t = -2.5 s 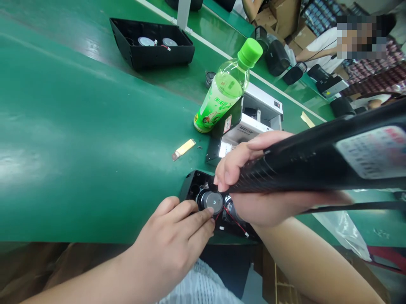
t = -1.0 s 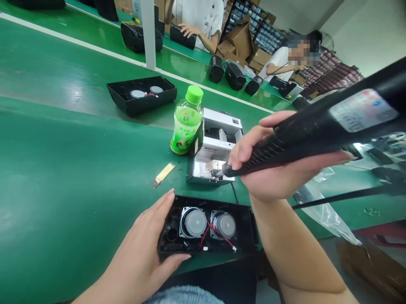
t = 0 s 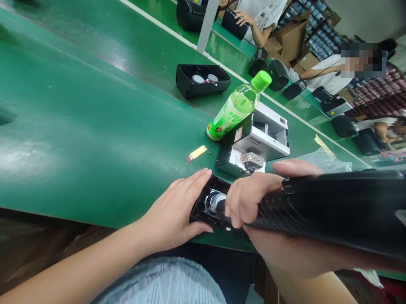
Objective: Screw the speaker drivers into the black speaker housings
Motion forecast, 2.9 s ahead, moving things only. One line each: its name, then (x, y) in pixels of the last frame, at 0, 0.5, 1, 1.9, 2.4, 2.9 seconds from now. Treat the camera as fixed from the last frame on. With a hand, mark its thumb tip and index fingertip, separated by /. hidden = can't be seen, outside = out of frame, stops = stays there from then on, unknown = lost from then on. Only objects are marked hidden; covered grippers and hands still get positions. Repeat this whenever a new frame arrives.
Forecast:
black electric screwdriver: (324, 207) (390, 183) outside outside (392, 187) (304, 235)
left hand: (207, 226)/(211, 170) (207, 225)/(215, 186) (213, 204)/(208, 208) (260, 141)/(251, 148) (217, 236)/(223, 162) (200, 226)/(212, 172)

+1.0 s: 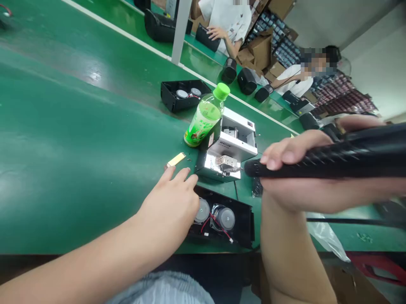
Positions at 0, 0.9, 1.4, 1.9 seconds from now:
black electric screwdriver: (336, 158) (349, 147) (303, 181) (231, 233)
black speaker housing with two drivers: (214, 218) (214, 218) (214, 218) (206, 215)
left hand: (193, 212)/(188, 217) (223, 147)/(219, 154) (191, 245)/(193, 170) (181, 237)/(186, 181)
right hand: outside/(326, 124) outside/(303, 124) unknown

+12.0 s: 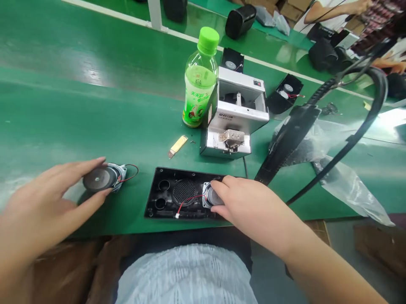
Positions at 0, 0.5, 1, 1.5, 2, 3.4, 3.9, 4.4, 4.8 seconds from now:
black electric screwdriver: (289, 142) (289, 142) (289, 142) (289, 142) (289, 142) (289, 142) (289, 142) (289, 142) (323, 148)
round speaker driver with wire: hidden (172, 192) (158, 193) (181, 192) (184, 191) (183, 192) (182, 192) (185, 191) (183, 189)
right hand: (215, 209)/(218, 200) (225, 207)/(219, 201) (203, 203)/(205, 211) (219, 196)/(220, 199) (223, 205)/(216, 202) (220, 205)/(215, 199) (219, 205)/(215, 197) (298, 160)/(323, 138) (324, 147)/(297, 139)

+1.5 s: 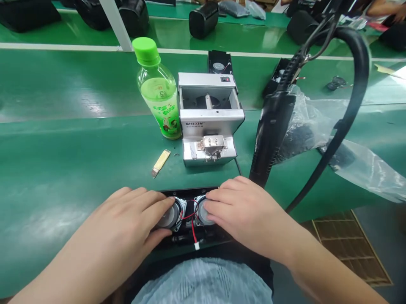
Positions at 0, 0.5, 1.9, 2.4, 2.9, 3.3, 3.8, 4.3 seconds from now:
black electric screwdriver: (271, 139) (271, 139) (271, 139) (271, 139) (271, 139) (314, 140) hidden hidden
left hand: (169, 219)/(172, 207) (182, 225)/(172, 205) (178, 222)/(171, 207) (177, 224)/(172, 206) (188, 227)/(192, 206) (207, 216)/(209, 205) (213, 231)/(210, 206) (222, 238)/(212, 207)
right hand: (208, 214)/(211, 215) (216, 222)/(208, 219) (212, 223)/(206, 217) (211, 223)/(206, 214) (285, 161)/(309, 129) (314, 139)/(285, 132) unknown

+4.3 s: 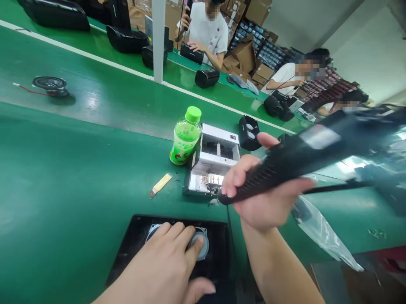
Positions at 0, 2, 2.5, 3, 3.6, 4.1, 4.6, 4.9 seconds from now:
black electric screwdriver: (298, 156) hidden (340, 255) (302, 231) (285, 223) (299, 237) (332, 232) (307, 141)
left hand: (207, 276)/(203, 239) (218, 246)/(216, 254) (218, 243)/(218, 239) (195, 253)/(202, 237) (195, 254)/(199, 242) (193, 251)/(198, 243) (190, 253)/(200, 238) (189, 252)/(202, 234)

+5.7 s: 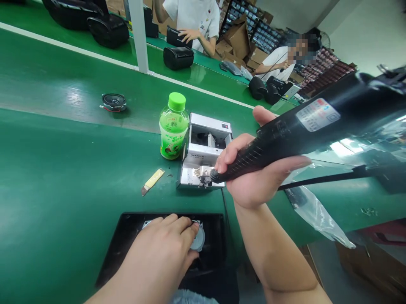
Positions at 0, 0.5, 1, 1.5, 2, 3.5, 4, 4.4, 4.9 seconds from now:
black electric screwdriver: (298, 135) (350, 255) (297, 260) (286, 267) outside (267, 136) (248, 206) (217, 201) (227, 201)
left hand: (185, 247)/(197, 228) (187, 246)/(195, 230) (189, 247)/(196, 233) (191, 246)/(198, 229) (192, 249)/(198, 232) (189, 264)/(197, 247) (188, 267)/(196, 252) (189, 268)/(198, 250) (188, 260)/(196, 248)

